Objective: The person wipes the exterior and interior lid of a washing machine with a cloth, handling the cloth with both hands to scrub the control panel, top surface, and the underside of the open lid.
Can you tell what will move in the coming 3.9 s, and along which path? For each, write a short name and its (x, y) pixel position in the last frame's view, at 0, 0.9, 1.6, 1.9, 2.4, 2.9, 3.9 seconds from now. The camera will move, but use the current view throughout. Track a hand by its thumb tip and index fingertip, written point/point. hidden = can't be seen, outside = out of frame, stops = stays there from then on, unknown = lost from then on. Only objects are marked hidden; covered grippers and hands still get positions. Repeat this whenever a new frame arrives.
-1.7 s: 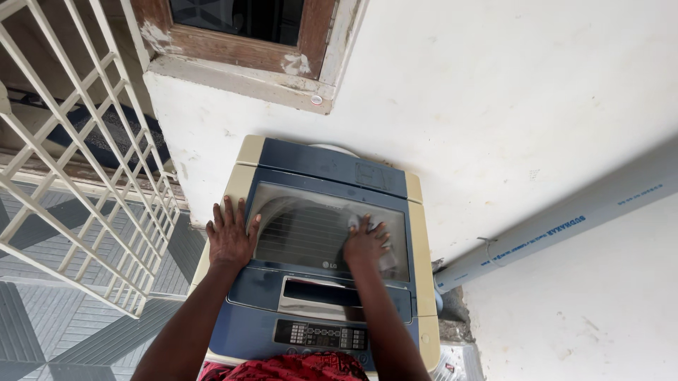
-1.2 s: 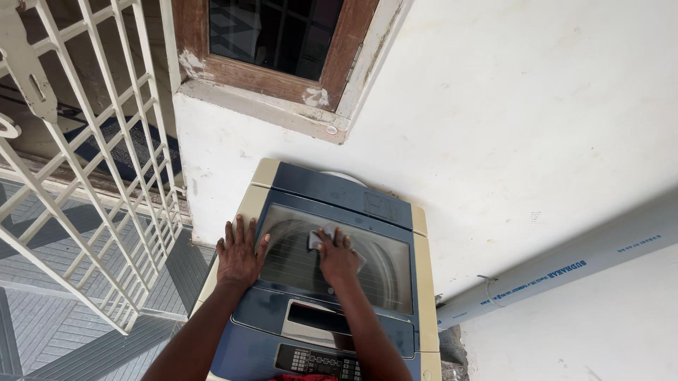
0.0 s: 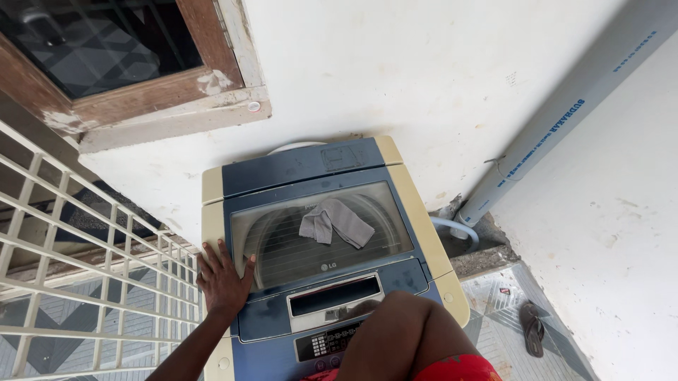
grey cloth: (335, 223) (335, 223) (266, 225) (303, 204) (359, 171) (212, 188) (402, 207)
left hand: (253, 259)/(219, 241) (253, 251)/(219, 232) (240, 247)/(214, 236) (242, 250)/(217, 241) (246, 249)/(217, 238) (232, 249)/(202, 237) (241, 245)/(214, 231)
right hand: (328, 283)/(324, 261) (269, 312)/(251, 293) (232, 257)/(222, 231) (280, 214)/(281, 192) (341, 171)/(346, 154) (198, 204)/(188, 191) (390, 218)/(389, 198)

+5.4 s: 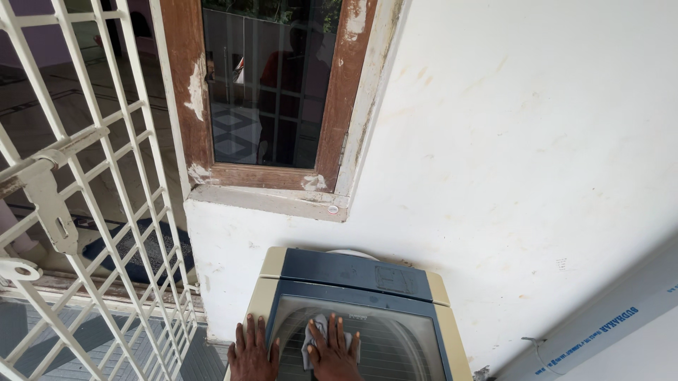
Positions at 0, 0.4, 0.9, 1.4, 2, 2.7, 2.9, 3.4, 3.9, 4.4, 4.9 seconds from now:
grey cloth: (329, 341) (390, 331) (341, 369) (342, 366) outside (354, 351) (358, 338) (345, 380) outside (384, 354) (399, 341)
left hand: (277, 340)/(259, 320) (274, 339)/(256, 319) (320, 368)/(314, 339) (331, 361)/(333, 351) outside/(307, 376) (354, 380)/(354, 345) (359, 366)/(359, 333) outside/(342, 375) outside outside/(383, 353) outside/(396, 336)
right hand: (311, 345)/(314, 324) (373, 326)/(386, 311) (343, 376)/(348, 351) outside/(365, 354) outside (366, 358)/(368, 342) (371, 344)/(373, 328) outside/(360, 370) outside (417, 358)/(423, 347) (424, 346)/(428, 331)

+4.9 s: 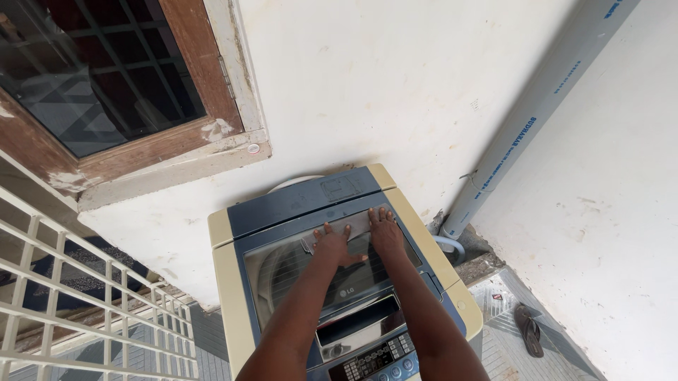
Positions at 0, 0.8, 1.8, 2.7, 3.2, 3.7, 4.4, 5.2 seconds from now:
grey cloth: (350, 230) (342, 273) (312, 254) (311, 243) (311, 292) (309, 285) (303, 242) (311, 285)
left hand: (366, 261)/(346, 226) (355, 318)/(340, 274) (323, 273)/(311, 254) (320, 275)/(308, 246) (314, 329)/(300, 297) (316, 317)/(291, 283) (312, 271)/(287, 241) (327, 324)/(295, 285)
right hand: (372, 222)/(372, 208) (371, 273)/(374, 254) (333, 255)/(339, 251) (335, 245)/(335, 228) (342, 303)/(341, 286) (331, 292)/(337, 277) (338, 246)/(329, 230) (349, 290)/(349, 286)

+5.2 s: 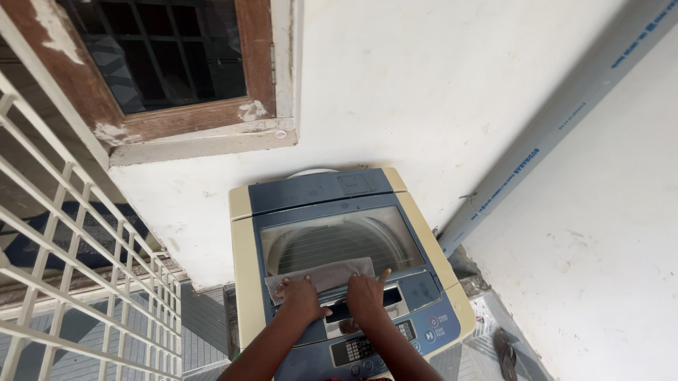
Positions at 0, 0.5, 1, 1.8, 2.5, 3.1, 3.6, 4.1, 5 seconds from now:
grey cloth: (321, 277) (337, 246) (339, 227) (343, 267) (344, 266) (337, 254) (339, 261) (337, 255) (334, 260)
left hand: (331, 317)/(304, 276) (342, 278)/(320, 244) (342, 258)/(326, 225) (305, 278)/(305, 271) (309, 275)/(309, 273) (310, 236)/(309, 234) (303, 267)/(303, 267) (342, 271)/(329, 247) (336, 280)/(324, 253)
right hand: (357, 288)/(356, 284) (358, 249)/(365, 257) (362, 229)/(368, 233) (386, 262)/(384, 256) (382, 264)/(382, 263) (372, 249)/(374, 245) (394, 271)/(385, 267) (350, 256)/(354, 237) (346, 265)/(352, 244)

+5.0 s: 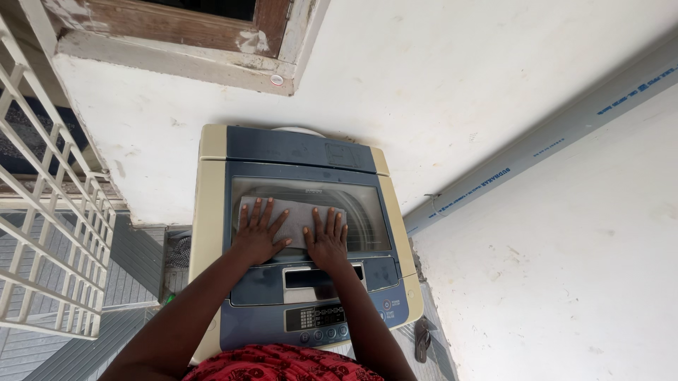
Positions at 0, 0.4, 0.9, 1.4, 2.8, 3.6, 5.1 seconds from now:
grey cloth: (293, 221) (286, 222) (287, 201) (286, 197) (280, 198) (281, 203) (330, 212)
left hand: (290, 242)/(285, 212) (284, 245)/(279, 213) (286, 221)/(279, 191) (286, 216)/(277, 187) (283, 220)/(274, 188) (283, 220)/(269, 191) (334, 235)/(324, 206)
right hand: (305, 230)/(317, 210) (298, 232)/(312, 210) (298, 206)/(310, 187) (297, 201)/(308, 182) (288, 204)/(303, 185) (293, 212)/(302, 189) (344, 218)/(355, 199)

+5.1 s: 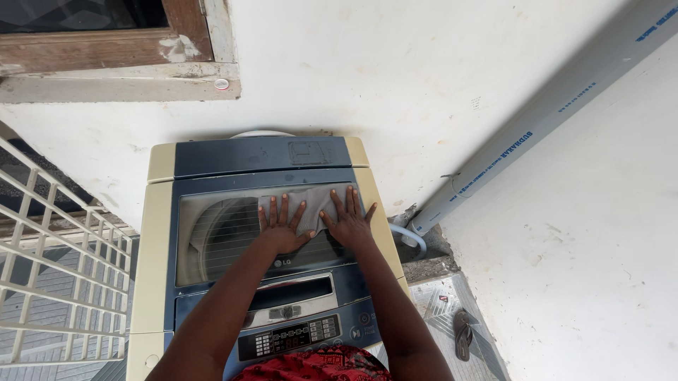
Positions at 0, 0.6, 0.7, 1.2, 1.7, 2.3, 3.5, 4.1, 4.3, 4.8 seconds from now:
grey cloth: (307, 210) (300, 224) (298, 231) (293, 243) (289, 213) (272, 246) (256, 247) (251, 223) (248, 216) (253, 233)
left hand: (314, 234)/(303, 204) (296, 247)/(286, 214) (293, 257)/(284, 224) (296, 267)/(288, 235) (293, 238)/(285, 210) (273, 273)/(257, 243) (246, 269)/(232, 236) (243, 242)/(225, 210) (241, 234)/(223, 203) (249, 250)/(233, 219)
right hand: (320, 214)/(334, 191) (312, 232)/(330, 208) (311, 240)/(330, 217) (299, 254)/(325, 224) (296, 223)/(320, 193) (282, 266)/(298, 230) (265, 269)/(278, 230) (257, 245)/(273, 205) (254, 236)/(269, 198) (264, 251)/(277, 218)

